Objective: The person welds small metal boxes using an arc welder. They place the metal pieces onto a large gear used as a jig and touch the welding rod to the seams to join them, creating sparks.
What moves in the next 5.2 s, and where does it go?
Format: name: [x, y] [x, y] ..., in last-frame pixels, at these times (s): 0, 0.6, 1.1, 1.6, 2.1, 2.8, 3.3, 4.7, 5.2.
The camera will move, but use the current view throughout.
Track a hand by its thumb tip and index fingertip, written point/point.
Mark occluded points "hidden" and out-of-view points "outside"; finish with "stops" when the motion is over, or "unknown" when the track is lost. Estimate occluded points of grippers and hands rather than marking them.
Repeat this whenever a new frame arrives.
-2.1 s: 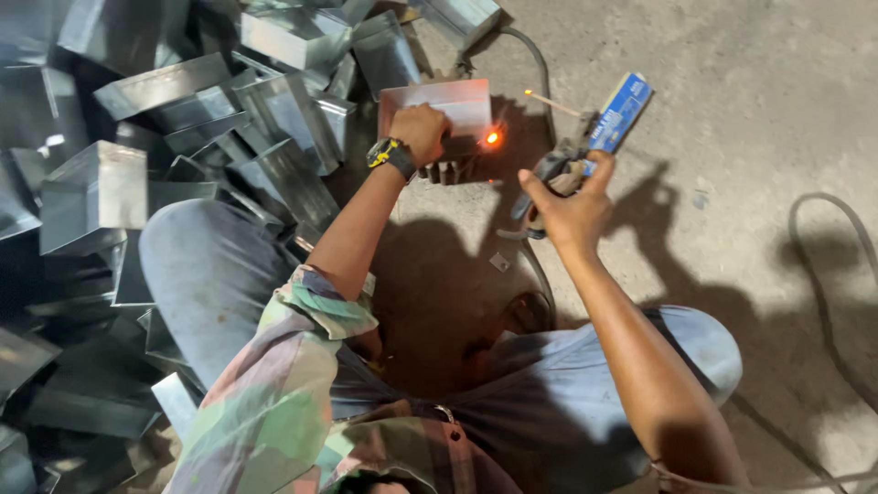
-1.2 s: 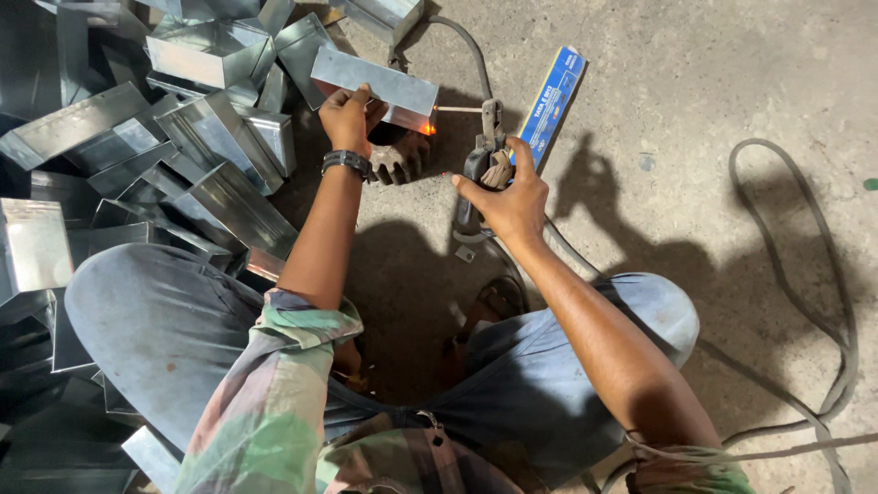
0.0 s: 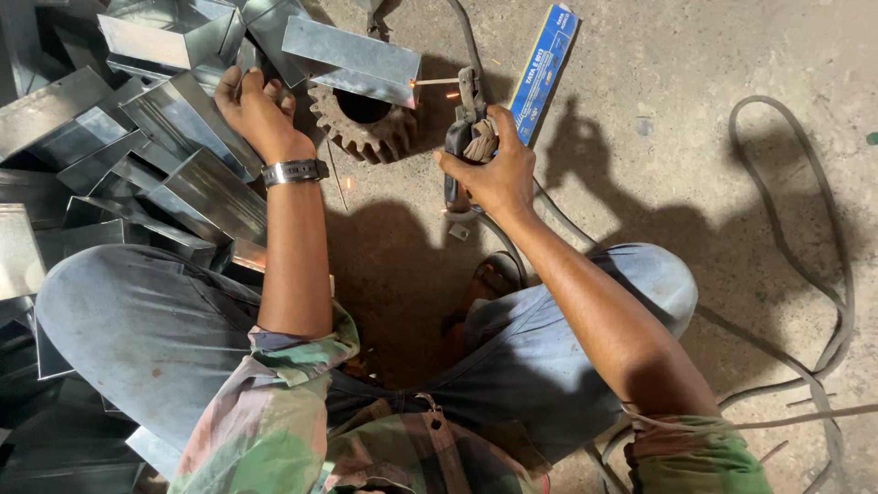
welding electrode holder with rod: [468, 134] [447, 128] [464, 110] [469, 130] [472, 126] [478, 114] [484, 116] [460, 138] [466, 142]
small sheet metal box: [351, 62] [350, 59] [354, 63] [351, 65] [351, 65] [351, 65] [345, 66] [343, 92] [343, 92]
left hand: [254, 74]/[235, 72] [325, 97]/[341, 56] [335, 96]/[349, 60] [268, 71]/[271, 41] [271, 70]/[273, 43] [279, 78]/[285, 81] [290, 55]/[309, 56] unknown
right hand: [440, 156]/[487, 111] [437, 172]/[466, 108] [447, 155]/[491, 93] [445, 157]/[491, 104] [445, 158]/[480, 110] [448, 139]/[506, 93] [452, 138]/[509, 95] [436, 169]/[483, 115] [443, 173]/[477, 123]

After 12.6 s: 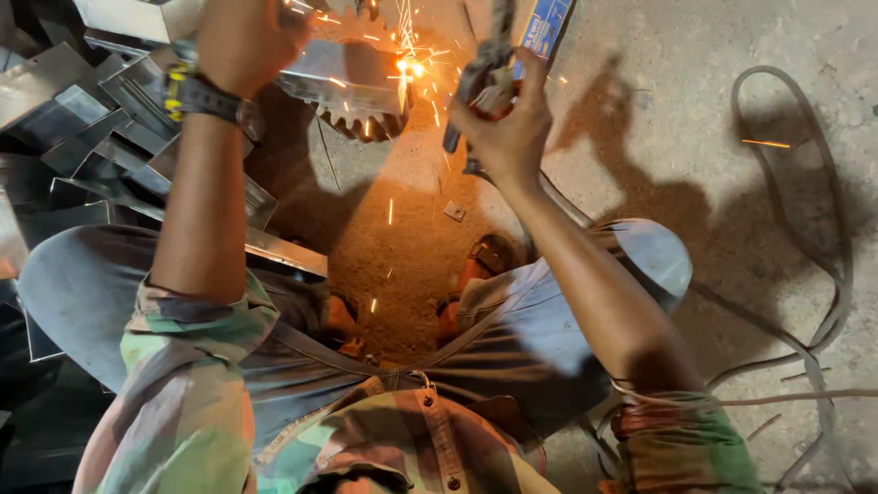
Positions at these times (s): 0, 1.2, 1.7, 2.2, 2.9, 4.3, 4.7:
welding electrode holder with rod: [484, 80] [543, 72] [511, 76] [506, 80] [485, 87] [472, 90] [468, 90]
small sheet metal box: [143, 96] [143, 96] [143, 96] [159, 118] [346, 37] [343, 14] [343, 14]
left hand: [318, 44]/[303, 14] outside [266, 78]/[254, 70] [215, 107]/[202, 106] [351, 22]/[348, 14] [259, 60]/[242, 57] [269, 60]/[253, 61]
right hand: [450, 99]/[510, 53] [520, 69]/[574, 50] [491, 72]/[544, 42] [479, 85]/[529, 49] [452, 107]/[509, 59] [443, 115]/[476, 71] [442, 114]/[473, 65]

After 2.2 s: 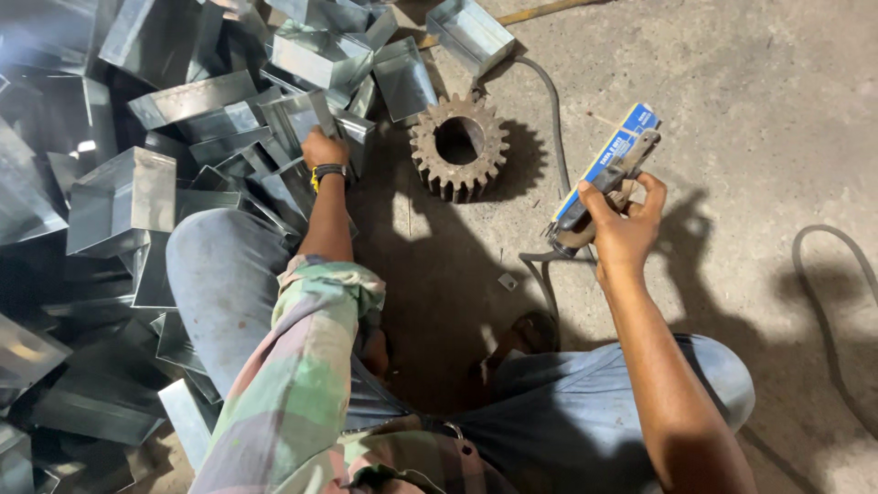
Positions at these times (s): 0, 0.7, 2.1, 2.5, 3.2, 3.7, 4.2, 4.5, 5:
welding electrode holder with rod: [608, 189] [588, 189] [576, 188] [573, 187] [584, 181] [573, 182] [568, 185] stops
small sheet metal box: [300, 128] [490, 118] [493, 101] [493, 101] [486, 99] [495, 120] [522, 118] stops
left hand: [335, 132]/[324, 128] [482, 106]/[480, 99] [405, 111]/[390, 105] [410, 114]/[394, 110] [472, 82]/[459, 62] [507, 112]/[513, 100] [471, 49]/[470, 38] [459, 42]/[456, 42] [458, 48]/[456, 45]
right hand: [585, 186]/[634, 172] [556, 196]/[613, 174] [544, 200]/[584, 174] [545, 198]/[582, 169] [556, 188]/[597, 176] [539, 191]/[598, 176] [536, 196]/[589, 179] stops

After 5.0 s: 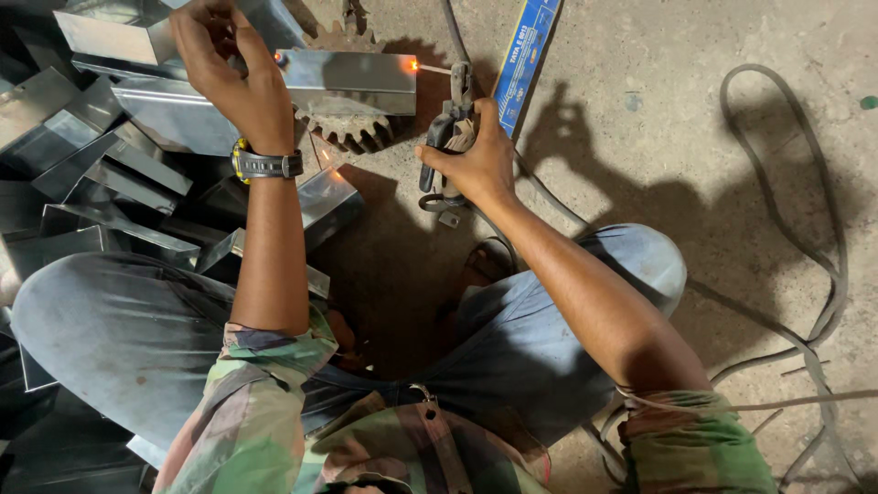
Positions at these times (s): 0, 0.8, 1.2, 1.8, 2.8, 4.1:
welding electrode holder with rod: [450, 128] [449, 122] [456, 108] [450, 117] [442, 125] [456, 84]
small sheet metal box: [348, 82] [348, 82] [340, 77] [326, 82] [286, 88] [286, 88]
left hand: [236, 17]/[232, 14] [242, 12]/[234, 7] [347, 85]/[321, 14] [356, 121]/[356, 112] [280, 66]/[269, 75] [273, 73]/[273, 76]
right hand: [421, 149]/[471, 112] [415, 140]/[458, 105] [426, 131]/[478, 86] [419, 140]/[471, 98] [414, 151]/[460, 103] [425, 109]/[474, 72]

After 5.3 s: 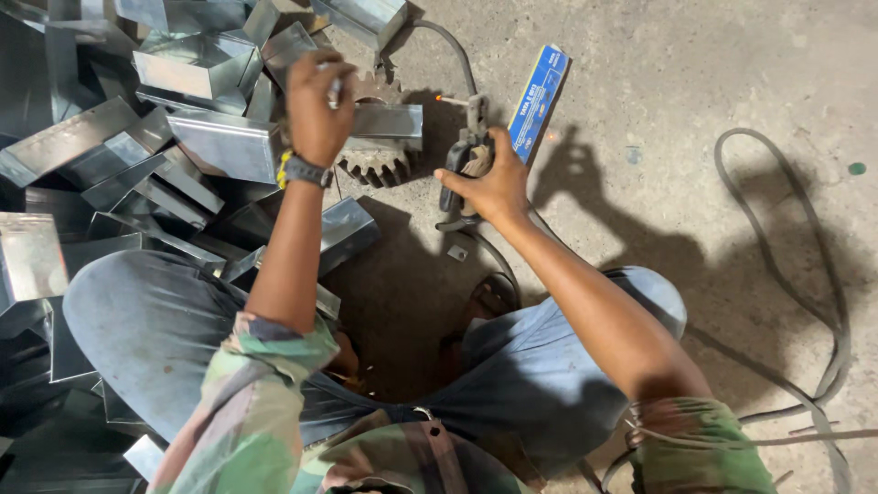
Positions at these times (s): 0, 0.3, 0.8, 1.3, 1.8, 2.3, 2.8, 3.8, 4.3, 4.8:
welding electrode holder with rod: [468, 154] [452, 156] [461, 161] [459, 159] [461, 145] [448, 149] [446, 153] [533, 113] [534, 125] [495, 127]
small sheet metal box: [368, 126] [368, 126] [368, 126] [368, 126] [368, 126] [368, 126] [368, 126] [384, 179] hidden hidden
left hand: [346, 82]/[348, 75] [257, 81]/[262, 71] [247, 80]/[250, 71] [251, 80]/[255, 75] [282, 87]/[283, 79] [298, 88]/[299, 87] [294, 92]/[297, 87] [359, 187]/[379, 163] outside [372, 242]/[348, 210]
right hand: [439, 175]/[487, 134] [427, 180]/[470, 138] [432, 174]/[469, 142] [430, 176]/[470, 144] [432, 164]/[473, 134] [421, 171]/[457, 126] [421, 173]/[454, 141] [504, 112]/[552, 101] [509, 119]/[556, 110] [467, 130]/[518, 105]

